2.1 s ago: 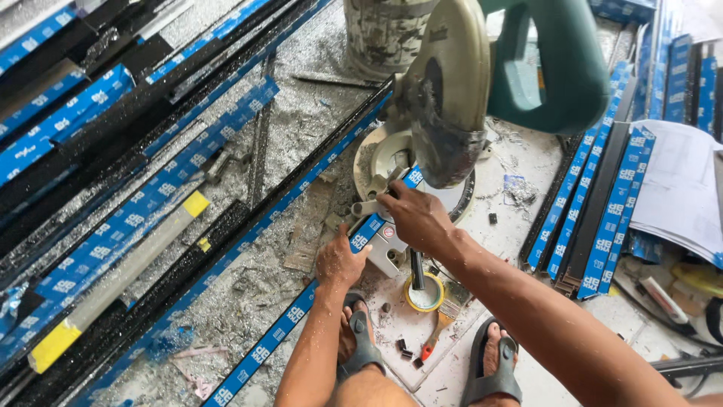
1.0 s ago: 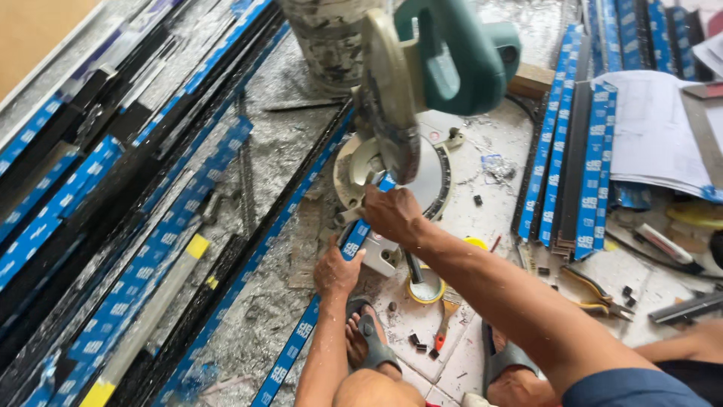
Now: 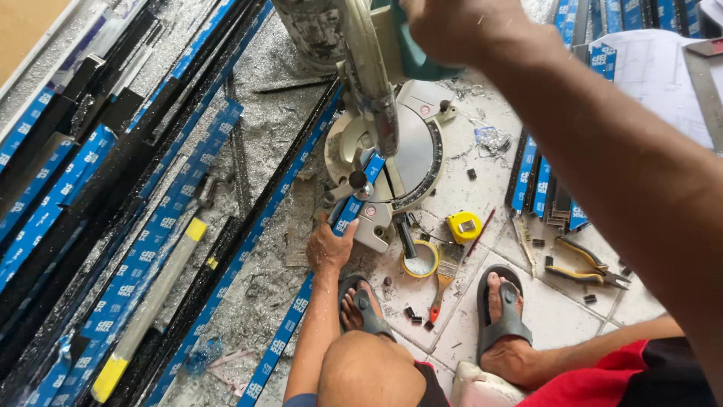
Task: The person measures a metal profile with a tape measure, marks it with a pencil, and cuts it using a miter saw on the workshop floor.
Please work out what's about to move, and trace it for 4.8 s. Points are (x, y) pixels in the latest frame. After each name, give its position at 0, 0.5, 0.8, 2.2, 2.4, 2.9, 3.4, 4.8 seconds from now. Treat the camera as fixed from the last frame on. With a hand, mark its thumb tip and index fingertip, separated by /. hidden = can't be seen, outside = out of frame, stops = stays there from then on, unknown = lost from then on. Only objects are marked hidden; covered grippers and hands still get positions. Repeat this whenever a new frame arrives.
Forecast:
long black metal profile with blue film: (310, 285) (300, 301) (297, 306) (305, 287) (305, 288) (304, 287) (303, 288) (302, 298)
teal and beige miter saw: (384, 102) (391, 125) (387, 131) (404, 128) (404, 129) (403, 134) (399, 139) (391, 133)
right hand: outside/(422, 19) (428, 125)/(439, 40) (427, 174)/(446, 110) (431, 176)/(448, 123) (431, 176)/(448, 124) (430, 186)/(447, 142) (427, 196)/(446, 157) (428, 197)/(441, 163)

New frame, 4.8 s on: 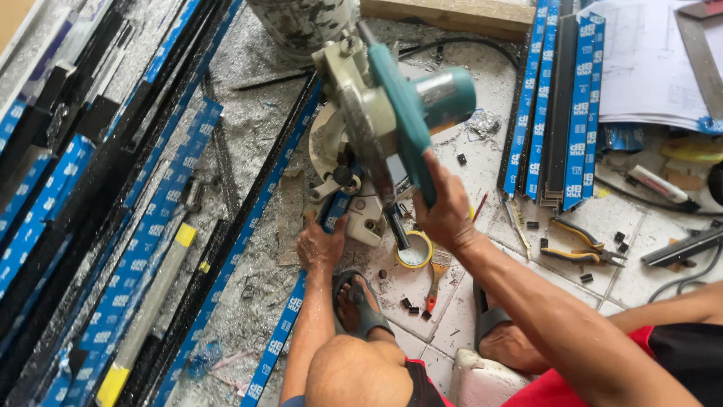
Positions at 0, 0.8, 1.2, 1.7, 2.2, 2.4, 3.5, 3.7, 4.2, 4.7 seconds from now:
long black metal profile with blue film: (297, 296) (292, 300) (291, 299) (290, 300) (297, 290) (291, 308) (264, 354) (264, 357) (263, 358) (276, 331)
teal and beige miter saw: (373, 124) (342, 100) (366, 70) (366, 70) (366, 70) (364, 69) (356, 123) (357, 125) (374, 132) (374, 90)
right hand: (416, 189)/(426, 153) (358, 23)/outside (403, 77)/(413, 69) (367, 239)/(369, 222) outside outside (405, 167)/(397, 115) (406, 173)/(398, 128) (413, 190)/(425, 159) (417, 45)/outside

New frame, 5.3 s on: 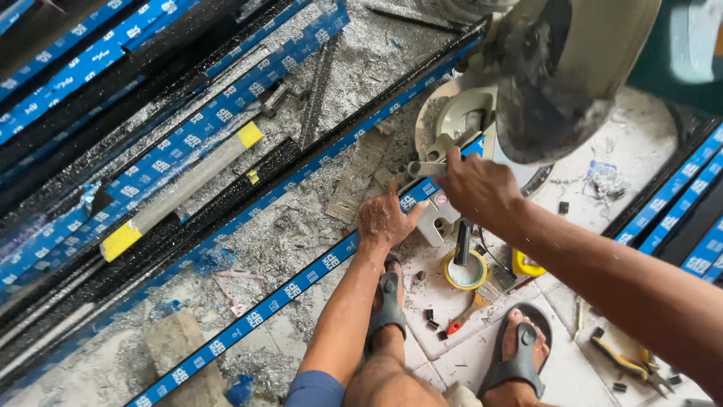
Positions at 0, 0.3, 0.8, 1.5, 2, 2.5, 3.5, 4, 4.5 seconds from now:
long black metal profile with blue film: (311, 275) (343, 260) (367, 250) (447, 232) (428, 248) (466, 209) (415, 229) (406, 230) (466, 210)
red pencil: (538, 274) (538, 274) (538, 274) (538, 274) (538, 274) (538, 274) (527, 278) (525, 283) (523, 252)
left hand: (423, 205)/(396, 193) (429, 204)/(395, 187) (423, 211)/(385, 184) (414, 243)/(401, 239) (394, 262)/(376, 248) (347, 278)/(335, 268) (341, 284)/(347, 249) (376, 256)/(346, 248) (468, 287)/(454, 271)
right hand: (441, 179)/(454, 162) (452, 182)/(445, 177) (455, 180)/(441, 162) (451, 245)/(439, 236) (423, 245)/(432, 225) (507, 178)/(491, 161) (555, 270)/(550, 262) (557, 283)/(549, 277) (528, 278)/(539, 242)

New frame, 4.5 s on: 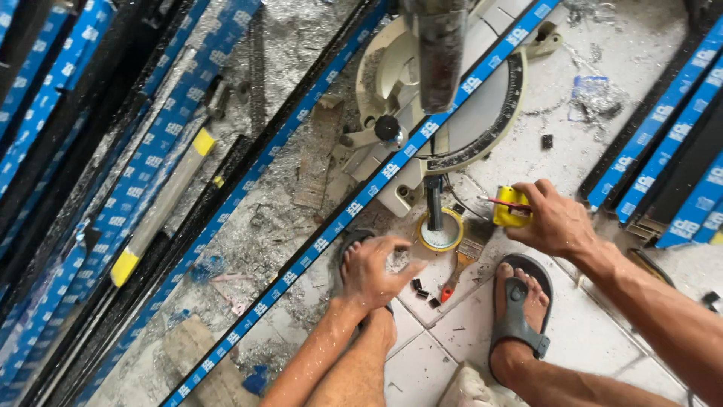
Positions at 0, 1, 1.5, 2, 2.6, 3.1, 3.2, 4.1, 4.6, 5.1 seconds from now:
long black metal profile with blue film: (357, 203) (357, 203) (357, 203) (357, 203) (331, 216) (325, 221) (326, 220) (338, 215) (346, 211) (350, 210)
yellow tape measure: (512, 207) (296, 330) (357, 299) (344, 295) stops
red pencil: (506, 203) (697, 77) (544, 88) (545, 47) (452, 143) (454, 110) (454, 103) hidden hidden hidden
left hand: (421, 262)/(408, 246) (321, 299)/(323, 308) (364, 264)/(340, 245) (344, 261)/(305, 235) (336, 256)/(316, 234) stops
right hand: (506, 233)/(515, 191) (592, 124)/(612, 99) (496, 117)/(488, 129) (512, 69)/(504, 77) (478, 118)/(444, 142) (449, 104)/(450, 111) (445, 114)/(448, 108) (440, 131)/(438, 128) (439, 129)/(438, 128) (434, 127)/(436, 124)

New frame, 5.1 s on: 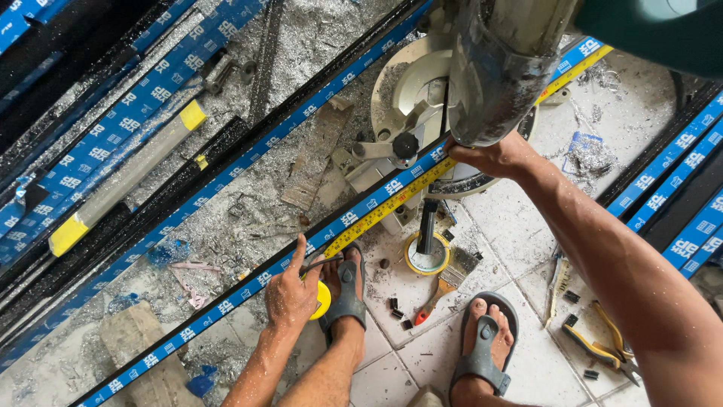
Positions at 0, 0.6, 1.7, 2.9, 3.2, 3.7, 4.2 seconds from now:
long black metal profile with blue film: (348, 218) (346, 220) (348, 216) (355, 210) (356, 212) (361, 202) (356, 208)
yellow tape measure: (319, 300) (317, 299) (320, 314) (510, 257) stops
red pencil: hidden hidden (516, 242) (535, 267) (517, 271) stops
left hand: (319, 259)/(301, 238) (319, 259)/(300, 237) (337, 279)/(341, 268) (335, 211)/(322, 231) (333, 206)/(323, 223) (380, 182)/(358, 197) (339, 206)/(336, 210)
right hand: (444, 152)/(446, 149) (444, 150)/(449, 148) (488, 214)/(476, 207) (517, 251)/(525, 232) stops

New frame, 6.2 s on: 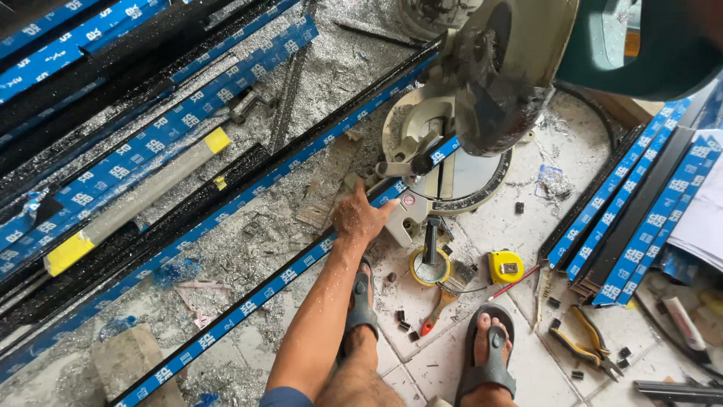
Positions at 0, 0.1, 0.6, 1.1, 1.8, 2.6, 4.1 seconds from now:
long black metal profile with blue film: (299, 265) (297, 266) (258, 301) (256, 303) (261, 299) (306, 260) (298, 269)
teal and beige miter saw: hidden (493, 93) (453, 128) (458, 129) (462, 133) (492, 96) (492, 96)

